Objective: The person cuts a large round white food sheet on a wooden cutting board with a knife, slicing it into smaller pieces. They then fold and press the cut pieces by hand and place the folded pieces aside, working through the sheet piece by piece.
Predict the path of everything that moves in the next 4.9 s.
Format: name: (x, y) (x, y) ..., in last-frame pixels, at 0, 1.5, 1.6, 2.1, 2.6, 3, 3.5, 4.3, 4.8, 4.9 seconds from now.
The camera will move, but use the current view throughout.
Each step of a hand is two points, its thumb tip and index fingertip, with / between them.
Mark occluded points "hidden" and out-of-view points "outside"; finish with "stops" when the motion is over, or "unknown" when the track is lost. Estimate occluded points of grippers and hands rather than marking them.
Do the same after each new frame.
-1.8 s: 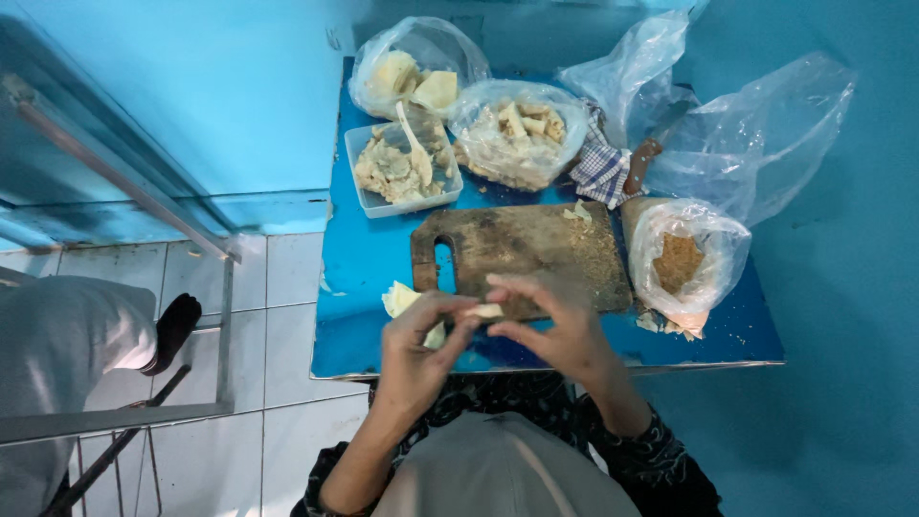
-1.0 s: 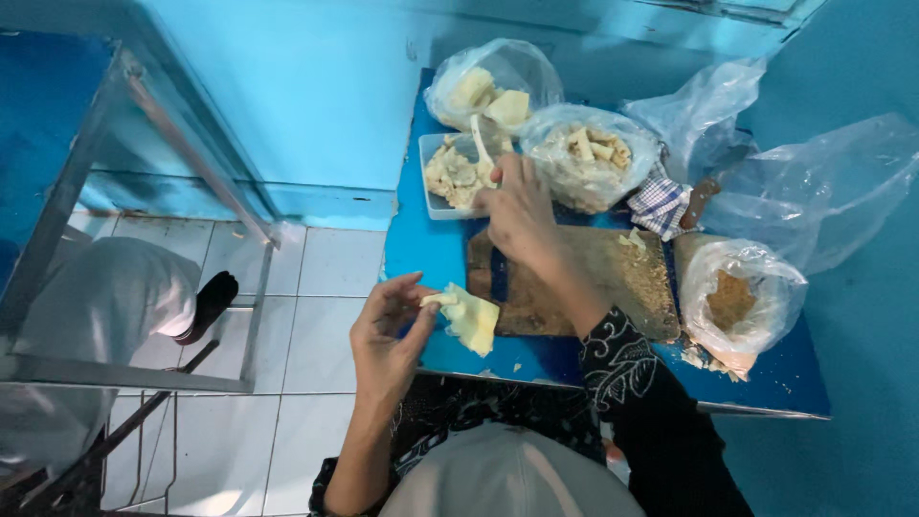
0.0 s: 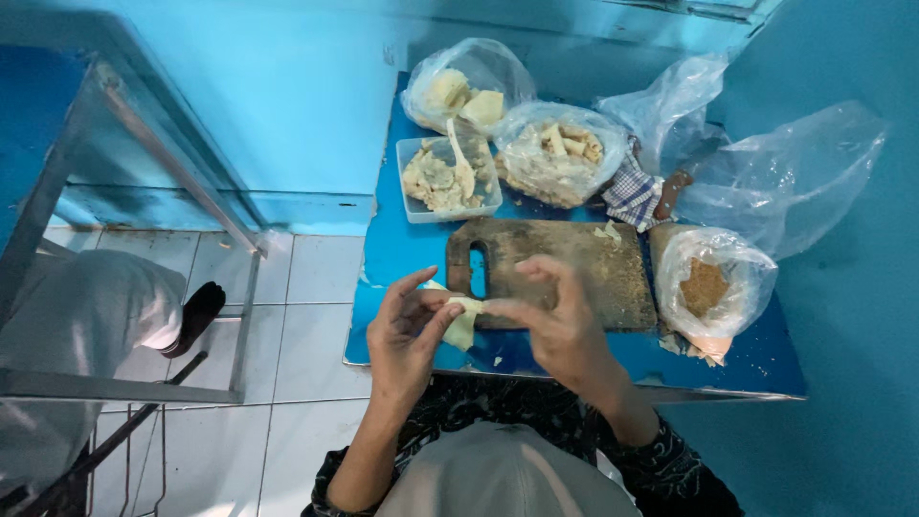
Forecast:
stack of pale pastry wrappers: (458, 329) (577, 267) (582, 260) (611, 290) (577, 247) (613, 273) (550, 275) (508, 294) (505, 303) (505, 307)
left hand: (453, 309)/(433, 270) (452, 330)/(449, 295) (461, 331)/(467, 296) (455, 325)/(465, 288) (488, 186)/(466, 184) (542, 105)/(539, 101) (540, 130)/(504, 103) (485, 291)/(493, 296) (511, 312)/(507, 304) (509, 312)/(506, 308)
right hand: (525, 308)/(488, 298) (576, 267)/(588, 250) (583, 280)/(587, 259) (601, 309)/(608, 295) (573, 243)/(570, 224) (603, 266)/(602, 238) (543, 269)/(540, 237) (531, 289)/(540, 252) (526, 313)/(526, 298) (522, 320)/(526, 303)

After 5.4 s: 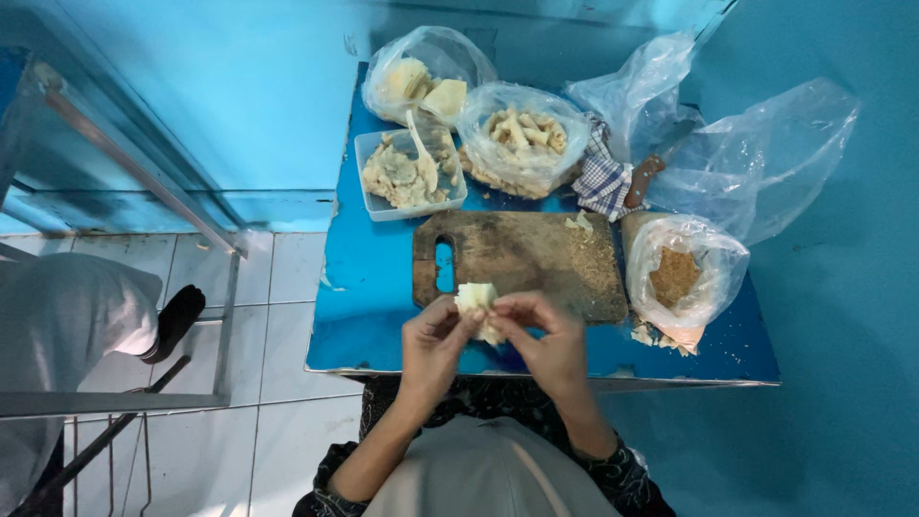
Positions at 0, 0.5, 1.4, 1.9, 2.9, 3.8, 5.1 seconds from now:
stack of pale pastry wrappers: (477, 307) (467, 312) (452, 317) (427, 315) (409, 311) (465, 328) (390, 316)
thin pale pastry wrapper: hidden (515, 298) (536, 287) (497, 269) (493, 270) (501, 274) hidden
left hand: (480, 315)/(482, 307) (460, 308)/(468, 307) (443, 311)/(447, 305) (415, 312)/(420, 307) (401, 303)/(388, 303) (443, 312)/(447, 285) (447, 306)/(456, 277)
right hand: (498, 322)/(505, 305) (528, 302)/(530, 284) (563, 279)/(554, 271) (493, 304)/(491, 278) (518, 288)/(512, 273) (481, 320)/(482, 304) (505, 316)/(495, 303)

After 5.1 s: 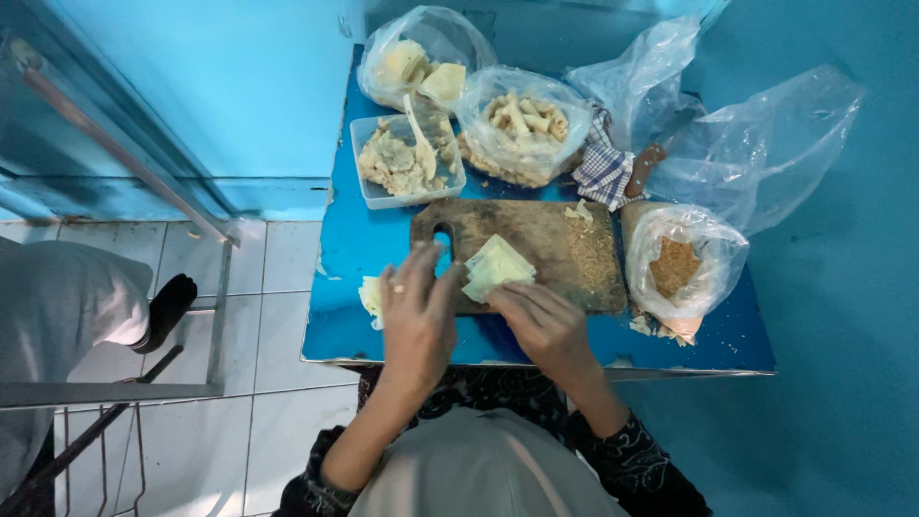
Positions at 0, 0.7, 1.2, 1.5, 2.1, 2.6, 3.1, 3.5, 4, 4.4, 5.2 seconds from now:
left hand: (444, 296)/(454, 266) (501, 305)/(496, 276) (505, 300)/(501, 283) (504, 300)/(499, 279) (497, 303)/(495, 274) (496, 312)/(494, 280) (489, 309)/(491, 289) (491, 307)/(492, 287) (492, 313)/(495, 287) (489, 311)/(494, 287) (478, 307)/(484, 289)
right hand: (503, 306)/(492, 292) (533, 223)/(495, 181) (469, 163)/(463, 158) (464, 165)/(464, 163) (493, 171)/(472, 175) (542, 280)/(502, 251) (543, 231)/(501, 202) (496, 205)/(454, 170) (553, 272)/(503, 248) (543, 287)/(512, 241) (682, 283)/(671, 271)

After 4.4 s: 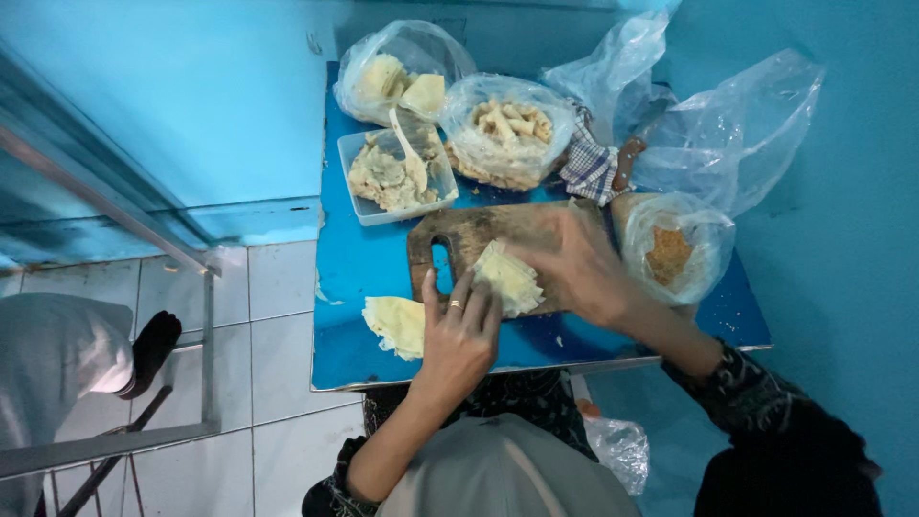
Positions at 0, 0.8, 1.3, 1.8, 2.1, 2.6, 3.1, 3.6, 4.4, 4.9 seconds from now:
left hand: (490, 316)/(492, 292) (479, 313)/(483, 296) (449, 309)/(448, 292) (469, 309)/(463, 305) (471, 308)/(467, 303) (471, 309)/(465, 306) (477, 312)/(479, 303) (485, 310)/(482, 304) (485, 312)/(479, 303) (479, 326)/(481, 309)
right hand: (540, 287)/(505, 245) (673, 269)/(661, 258) (640, 262)/(647, 254) (632, 246)/(653, 234) (492, 311)/(491, 297) (553, 302)/(556, 286) (534, 306)/(540, 296) (530, 305)/(552, 290) (515, 307)/(523, 283) (516, 321)/(510, 302)

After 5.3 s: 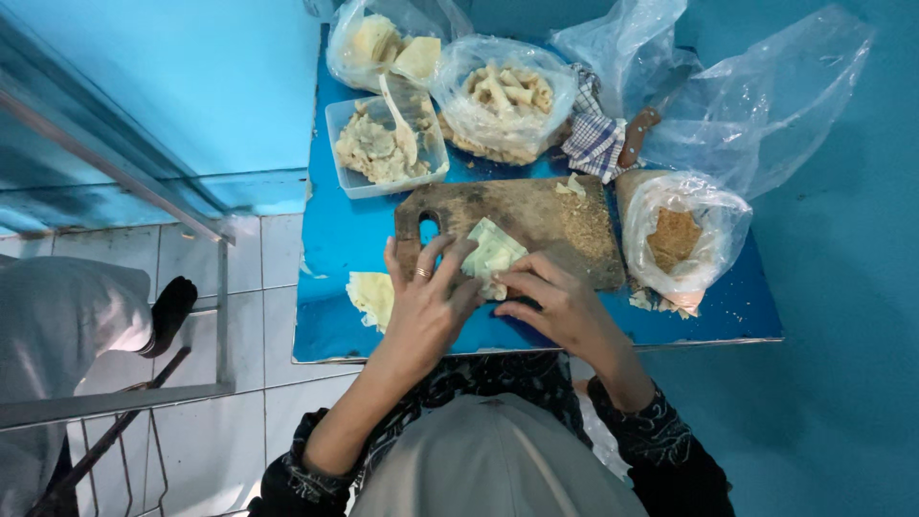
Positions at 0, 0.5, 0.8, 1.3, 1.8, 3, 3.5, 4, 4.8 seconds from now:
left hand: (476, 300)/(475, 286) (482, 272)/(472, 258) (478, 282)/(476, 273) (480, 273)/(475, 259) (484, 264)/(478, 253) (483, 281)/(481, 253) (485, 267)/(484, 255) (472, 281)/(474, 268) (483, 271)/(480, 258)
right hand: (500, 314)/(497, 277) (495, 274)/(507, 272) (500, 274)/(498, 268) (492, 269)/(499, 258) (503, 270)/(508, 259) (501, 265)/(505, 256) (516, 274)/(506, 261) (512, 267)/(503, 257) (507, 271)/(509, 257)

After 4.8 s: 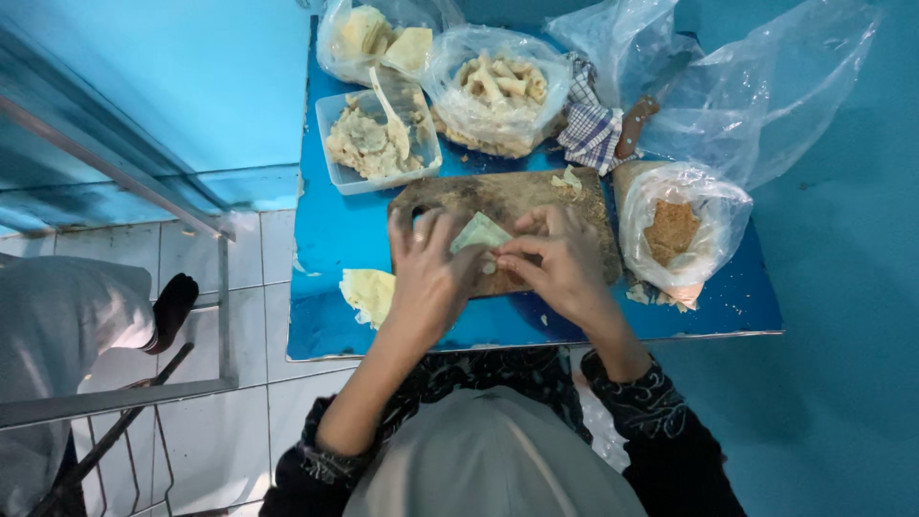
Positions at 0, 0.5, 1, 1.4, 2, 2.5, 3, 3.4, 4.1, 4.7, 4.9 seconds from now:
thin pale pastry wrapper: (481, 240) (488, 230) (488, 231) (484, 223) (516, 200) (510, 234) (519, 71) (508, 92) stops
left hand: (478, 266)/(476, 252) (483, 254)/(481, 241) (473, 260)/(484, 208) (486, 263)/(475, 204) (489, 260)/(467, 236) (497, 259)/(484, 236) (463, 254)/(443, 244) (463, 255)/(454, 228) (457, 261)/(448, 258) (469, 259)/(461, 258) (478, 261)/(471, 258)
right hand: (504, 264)/(506, 251) (498, 257)/(505, 244) (501, 242)/(506, 236) (490, 214)/(513, 195) (530, 213)/(530, 193) (525, 244)/(524, 227) (529, 85)/(543, 55) (663, 214)/(675, 207) (659, 219)/(674, 209) (510, 253)/(512, 238) (522, 254)/(536, 247)

